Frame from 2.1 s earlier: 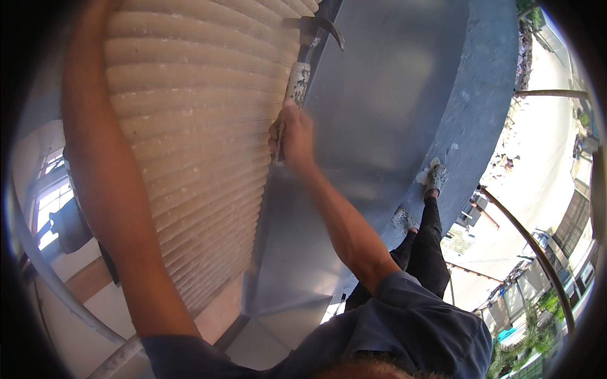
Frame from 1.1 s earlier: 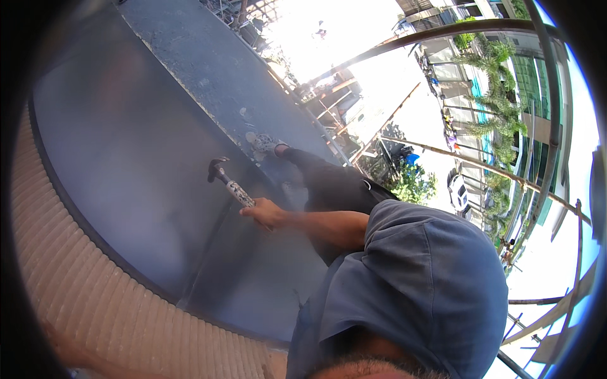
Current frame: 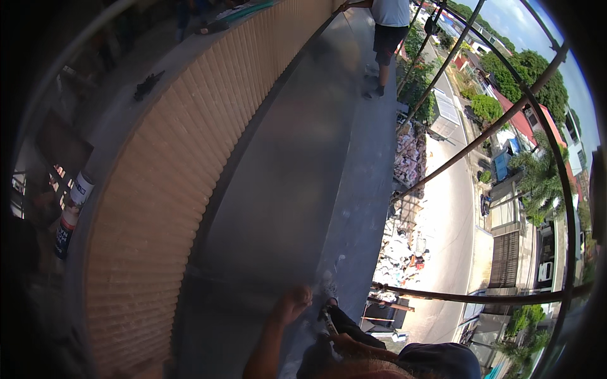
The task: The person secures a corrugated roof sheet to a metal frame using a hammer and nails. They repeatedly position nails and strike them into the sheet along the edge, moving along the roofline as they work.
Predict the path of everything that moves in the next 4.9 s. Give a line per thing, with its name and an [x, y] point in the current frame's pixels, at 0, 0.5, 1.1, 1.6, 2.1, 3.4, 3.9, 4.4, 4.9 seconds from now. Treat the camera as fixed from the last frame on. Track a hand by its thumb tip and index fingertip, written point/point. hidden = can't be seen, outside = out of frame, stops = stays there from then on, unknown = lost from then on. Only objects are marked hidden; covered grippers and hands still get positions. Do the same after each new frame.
claw hammer with worn white handle: [328, 320] [331, 328] [331, 332] [327, 331] [333, 322] [240, 213] [234, 210] [244, 209] [237, 210]
small thin nail: hidden hidden hidden hidden [203, 194] [202, 186] stops
left hand: [304, 295]/[305, 299] [293, 316]/[296, 318] [277, 320]/[283, 321] [243, 286]/[250, 290] [207, 197]/[203, 194] [202, 189]/[200, 185] stops
right hand: [329, 346]/[326, 339] [334, 347]/[330, 341] [331, 348]/[328, 345] [325, 344]/[332, 346] [331, 335]/[337, 338] [240, 234]/[240, 236] [235, 231]/[238, 233] stops

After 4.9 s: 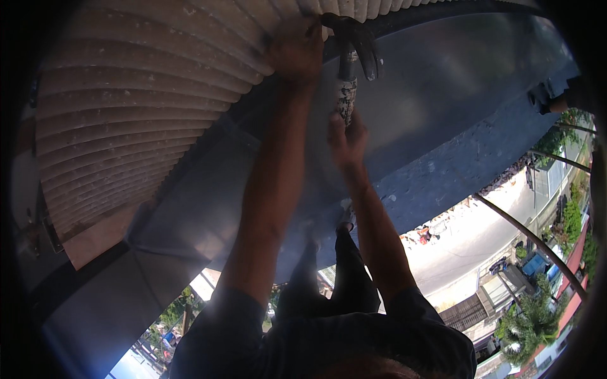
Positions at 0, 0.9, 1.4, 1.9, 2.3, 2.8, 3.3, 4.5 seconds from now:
claw hammer with worn white handle: [347, 85] [356, 88] [368, 92] [360, 83] [386, 84] [342, 159] [317, 89] [317, 76]
right hand: [331, 114]/[332, 113] [338, 114]/[339, 111] [344, 116]/[342, 113] [343, 109]/[340, 107] [364, 115]/[356, 119] [326, 182]/[316, 185] [284, 106]/[266, 114] [292, 98]/[270, 105]

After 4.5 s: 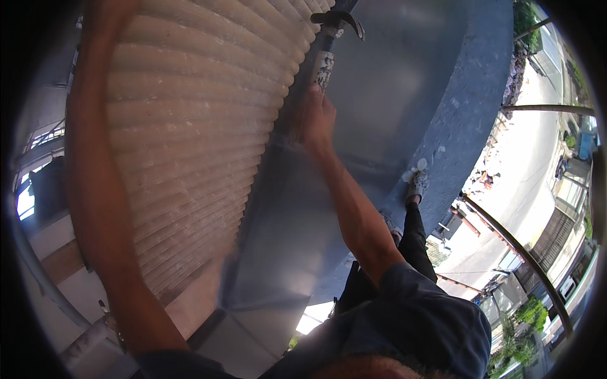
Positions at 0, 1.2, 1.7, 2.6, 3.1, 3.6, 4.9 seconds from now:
claw hammer with worn white handle: [324, 64] [317, 70] [322, 72] [317, 72] [396, 178] [427, 220] [440, 219]
right hand: [318, 89]/[303, 106] [314, 90]/[299, 104] [309, 91]/[291, 106] [309, 94]/[289, 113] [397, 191]/[386, 204] [425, 227]/[425, 238] [432, 224]/[430, 227]

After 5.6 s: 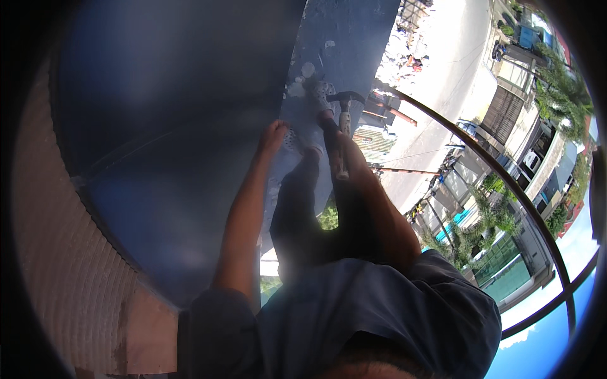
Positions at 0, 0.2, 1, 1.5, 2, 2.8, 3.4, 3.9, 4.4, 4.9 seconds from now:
claw hammer with worn white handle: [344, 126] [350, 114] [398, 88] [421, 97] [422, 68] [414, 42] [393, 23] [339, 19] [125, 51] [66, 97]
left hand: [286, 126]/[289, 127] [303, 108]/[305, 108] [321, 76]/[318, 78] [370, 64]/[372, 60] [322, 79]/[324, 77] [244, 107]/[249, 103] unknown
right hand: [340, 133]/[337, 143] [344, 121]/[338, 131] [401, 95]/[389, 92] [419, 96]/[413, 101] [422, 63]/[415, 70] [407, 37]/[402, 41] [380, 22]/[379, 30] [325, 33]/[323, 44] [141, 85]/[153, 78] [86, 115]/[102, 97]

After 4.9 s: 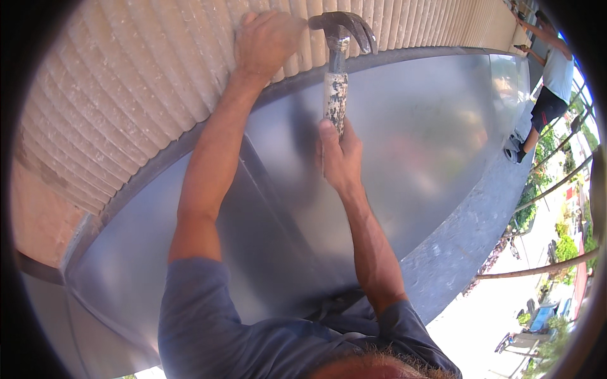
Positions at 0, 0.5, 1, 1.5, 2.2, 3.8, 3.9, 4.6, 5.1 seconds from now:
claw hammer with worn white handle: [336, 87] [342, 88] [342, 89] [335, 83] [347, 89] [380, 195] [385, 203] [335, 215] [271, 79]
left hand: [300, 29]/[301, 25] [296, 29]/[302, 27] [302, 28]/[299, 25] [303, 28]/[299, 26] [304, 27]/[300, 24] outside outside outside outside
right hand: [324, 117]/[322, 132] [325, 119]/[327, 130] [327, 118]/[327, 132] [325, 117]/[324, 130] [334, 118]/[328, 133] [361, 218]/[351, 222] [367, 231]/[355, 235] [317, 240]/[278, 259] [243, 82]/[212, 92]

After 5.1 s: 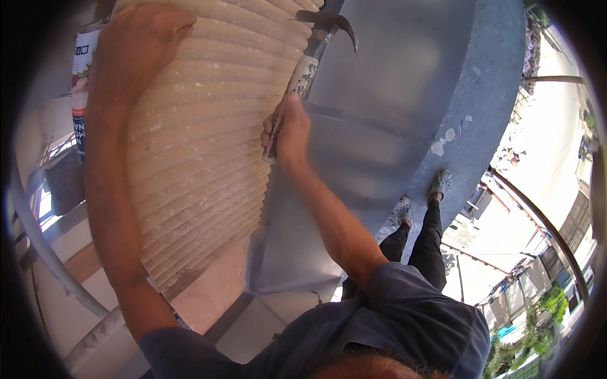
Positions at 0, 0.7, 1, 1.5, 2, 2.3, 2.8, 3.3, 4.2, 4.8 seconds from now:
claw hammer with worn white handle: [304, 74] [307, 83] [324, 93] [290, 95] [299, 81] [297, 85] [318, 92] [318, 98] [302, 70] [424, 88]
left hand: [184, 28]/[182, 18] [178, 27]/[175, 19] [177, 30]/[174, 21] [169, 36]/[168, 25] [187, 27]/[186, 19] [186, 29]/[188, 20] [183, 37]/[182, 27] [191, 28]/[193, 17] [188, 28]/[190, 17] [177, 25]/[175, 29]
right hand: [295, 93]/[277, 111] [289, 100]/[273, 115] [303, 112]/[283, 121] [278, 112]/[265, 122] [292, 97]/[280, 112] [290, 102]/[281, 115] [307, 113]/[294, 122] [303, 119]/[287, 125] [292, 86]/[283, 98] [412, 118]/[420, 104]

